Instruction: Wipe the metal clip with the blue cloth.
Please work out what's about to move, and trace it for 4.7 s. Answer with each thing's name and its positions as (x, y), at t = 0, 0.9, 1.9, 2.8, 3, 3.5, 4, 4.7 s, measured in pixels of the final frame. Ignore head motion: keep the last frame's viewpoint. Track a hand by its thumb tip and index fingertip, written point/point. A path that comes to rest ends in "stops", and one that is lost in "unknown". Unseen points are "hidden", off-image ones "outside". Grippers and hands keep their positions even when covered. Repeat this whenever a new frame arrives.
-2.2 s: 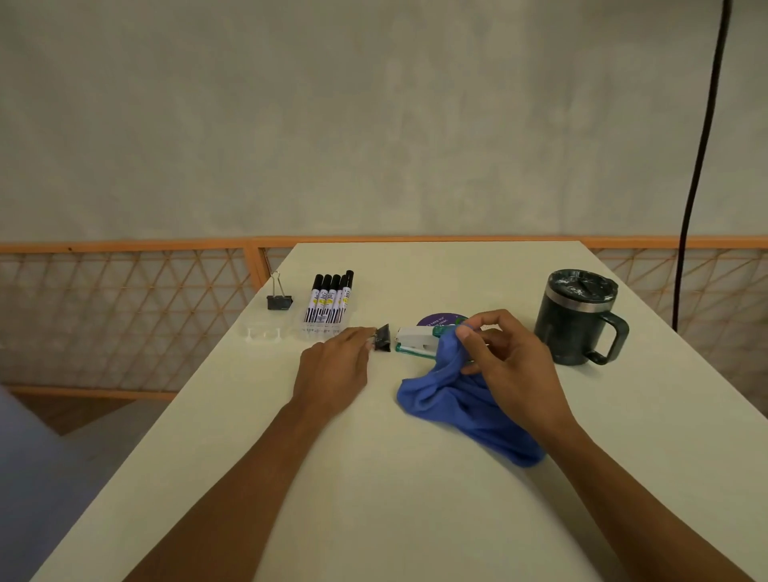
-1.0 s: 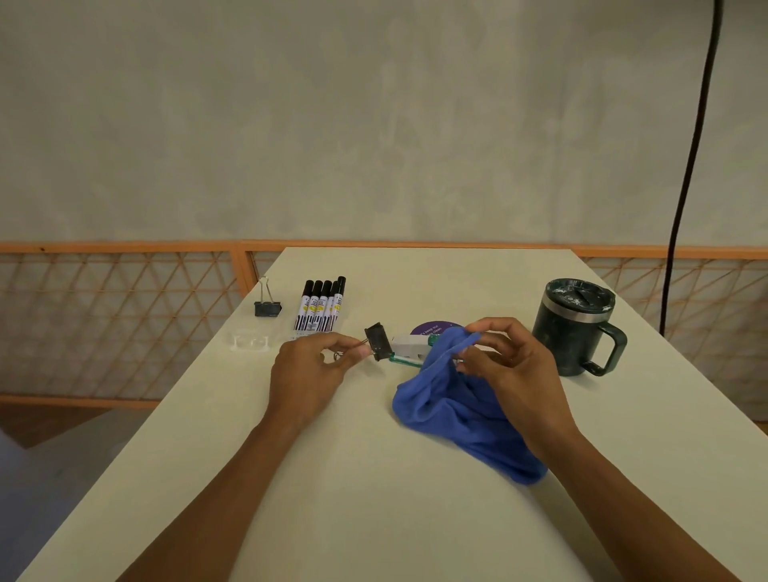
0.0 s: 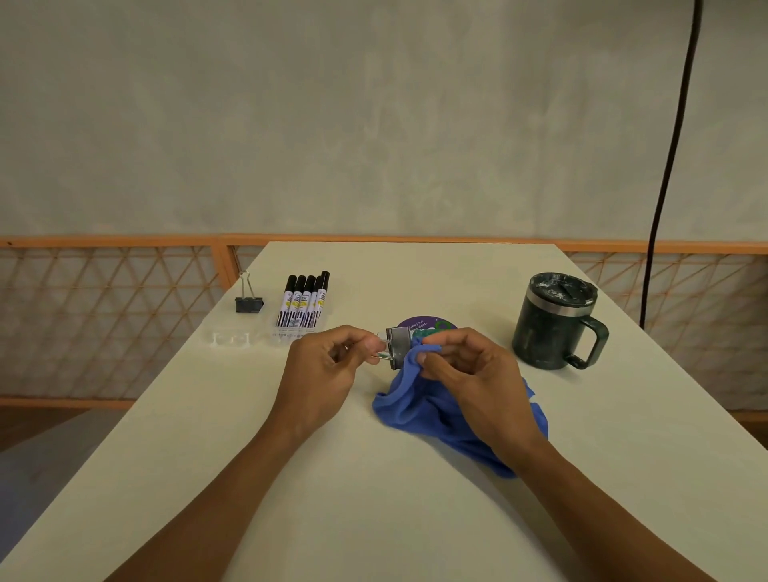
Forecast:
black metal binder clip: (398, 346) (403, 354) (411, 340) (414, 331) (414, 330) stops
left hand: (371, 341)/(378, 345) (382, 344)/(388, 353) (381, 339)/(388, 343) (385, 334)/(390, 333) (390, 335)/(395, 335) (378, 326)/(383, 327) stops
right hand: (425, 356)/(427, 346) (426, 346)/(442, 342) (416, 356)/(434, 348) (414, 348)/(438, 336) (419, 342)/(445, 331) (413, 359)/(437, 340) (413, 350)/(439, 336) (411, 347)/(424, 344)

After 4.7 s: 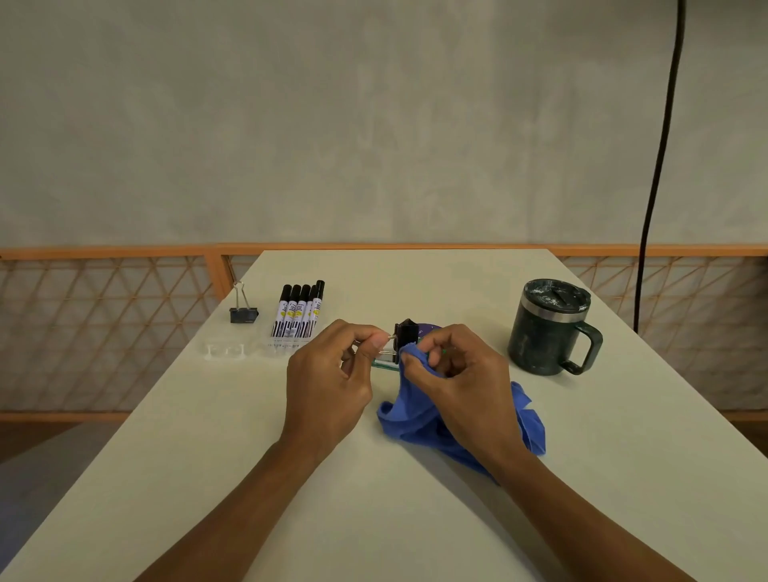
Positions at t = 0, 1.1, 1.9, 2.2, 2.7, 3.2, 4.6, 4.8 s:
black metal binder clip: (406, 336) (391, 333) (398, 347) (387, 345) (386, 349) (392, 363) (394, 355) (395, 353)
blue cloth: (422, 416) (426, 417) (435, 413) (440, 414) (441, 421) (438, 416) stops
left hand: (374, 339)/(379, 339) (360, 328)/(367, 331) (379, 358)/(380, 356) (363, 354)/(366, 353) (366, 355)/(363, 337) (369, 359)/(374, 355) stops
right hand: (407, 357)/(420, 353) (406, 360)/(424, 352) (430, 347)/(432, 336) (432, 346)/(436, 335) (423, 364)/(427, 352) (419, 358)/(425, 345) (405, 370)/(419, 360) (405, 365)/(419, 353)

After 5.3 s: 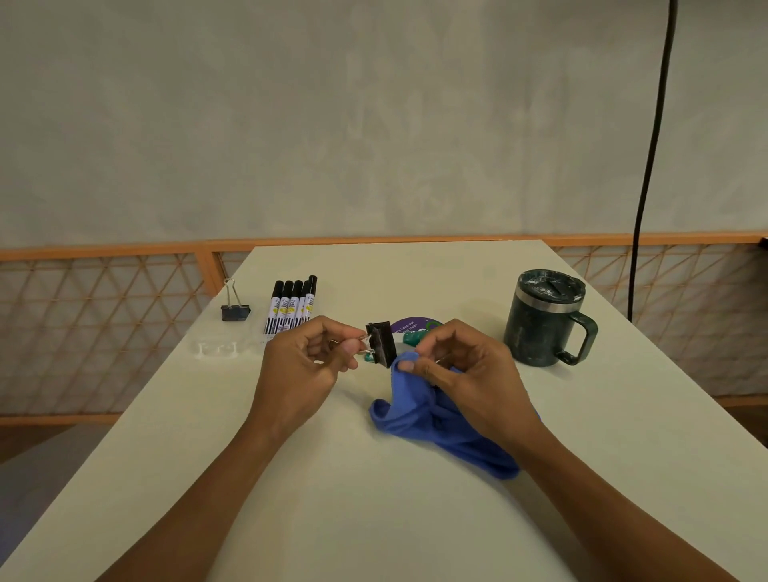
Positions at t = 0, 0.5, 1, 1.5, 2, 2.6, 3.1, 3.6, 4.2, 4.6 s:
left hand: (352, 343)/(356, 336) (359, 344)/(361, 338) (365, 348)/(370, 344) (368, 351)/(377, 347) (372, 350)/(378, 345) (374, 349)/(381, 342) (366, 340)/(370, 333) (359, 338)/(363, 331) (368, 342)/(373, 334) (380, 345)/(361, 340)
right hand: (407, 365)/(421, 354) (409, 358)/(414, 345) (416, 342)/(421, 333) (415, 336)/(425, 327) (413, 337)/(425, 329) (411, 333)/(424, 326) (396, 354)/(414, 322) (399, 352)/(411, 331) (409, 337)/(416, 331) (408, 338)/(414, 329)

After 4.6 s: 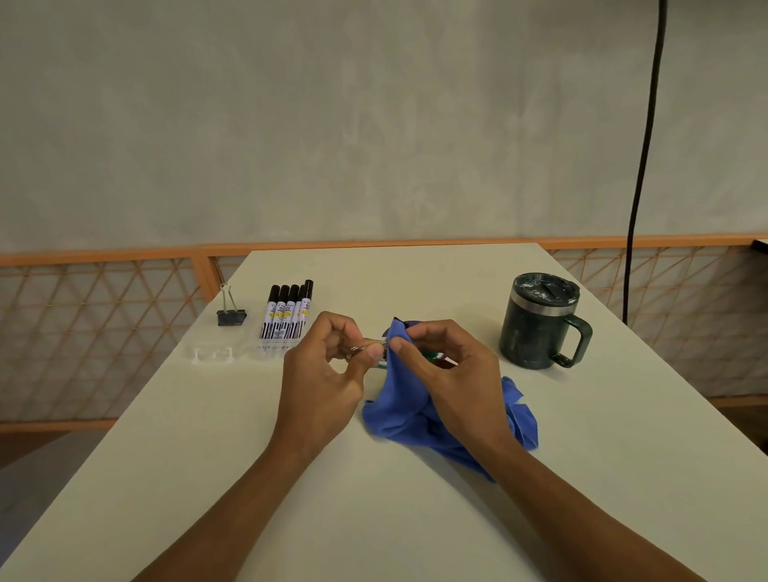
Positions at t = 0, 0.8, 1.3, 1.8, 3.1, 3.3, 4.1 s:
black metal binder clip: (386, 340) (388, 347) (393, 343) (384, 341) (381, 331) (381, 330) (371, 330)
left hand: (376, 350)/(357, 345) (375, 349)/(373, 344) (380, 348)/(378, 345) (370, 340)/(367, 335) (365, 338)/(363, 334) (366, 337)/(364, 333) (351, 333)/(349, 330)
right hand: (403, 342)/(409, 333) (408, 340)/(406, 339) (405, 346)/(407, 337) (396, 360)/(403, 339) (400, 353)/(399, 347) (398, 357)/(400, 344) (416, 344)/(414, 334)

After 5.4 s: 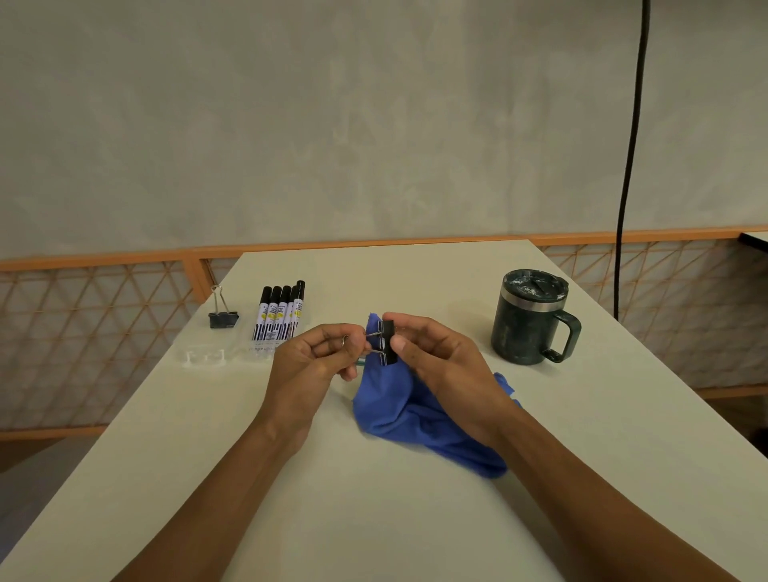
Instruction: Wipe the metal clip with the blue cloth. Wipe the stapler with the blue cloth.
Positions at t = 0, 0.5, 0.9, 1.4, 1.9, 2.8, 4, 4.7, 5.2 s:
black metal binder clip: (386, 342) (395, 348) (390, 344) (390, 334) (351, 329) (217, 326) stops
blue cloth: (414, 412) (422, 411) (419, 412) (417, 411) (413, 409) (416, 412) (416, 410) (422, 410) (447, 418)
left hand: (361, 338)/(361, 336) (363, 334)/(357, 328) (342, 320)/(338, 316) (371, 348)/(369, 340) (332, 334)/(331, 332) (205, 322)/(201, 320) (225, 328)/(211, 320) (212, 318)/(199, 318) (301, 328)/(290, 327)
right hand: (400, 343)/(389, 322) (401, 344)/(402, 328) (400, 345)/(401, 330) (405, 342)/(406, 324) (398, 344)/(399, 332) (393, 353)/(395, 340) (392, 355)/(393, 340) (421, 336)/(417, 323) (445, 327)/(446, 319)

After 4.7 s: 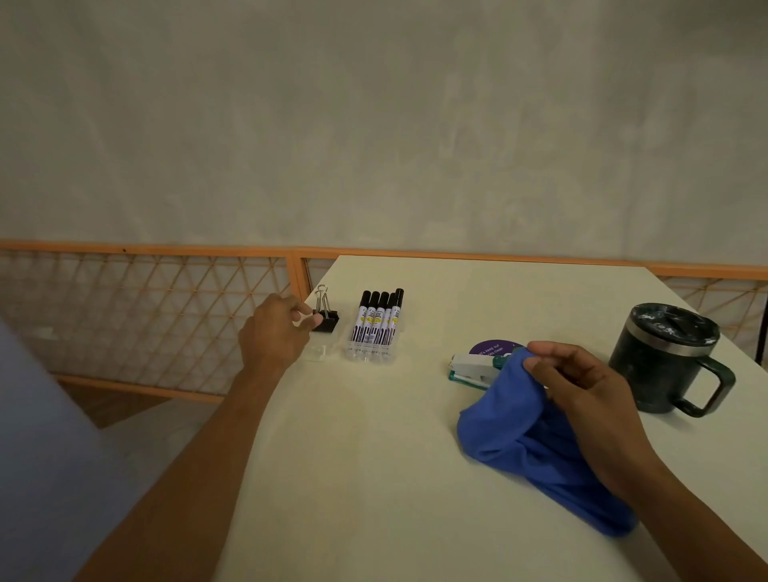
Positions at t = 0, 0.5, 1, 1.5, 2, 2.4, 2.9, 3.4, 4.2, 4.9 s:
blue cloth: (530, 442) (559, 457) (565, 452) (560, 447) (586, 436) (603, 416) (576, 466) (571, 459) (552, 449) (547, 450)
green and white stapler: (481, 370) (481, 370) (481, 370) (492, 378) (465, 332) (456, 325) (457, 329) (467, 332) (508, 347) (508, 349)
left hand: (320, 315)/(308, 313) (407, 337)/(397, 334) (484, 380)/(474, 343) (477, 381)/(466, 369) (445, 347)/(427, 326) (440, 343)/(417, 319) (442, 344)/(417, 323) (449, 347)/(424, 324) (487, 362)/(471, 348) (486, 363)/(469, 347)
right hand: (535, 362)/(531, 348) (563, 357)/(565, 348) (560, 375)/(555, 358) (574, 365)/(553, 350) (627, 331)/(621, 307) (625, 271)/(617, 252) (556, 346)/(575, 363) (567, 364)/(542, 361) (553, 361)/(570, 338) (542, 366)/(554, 341)

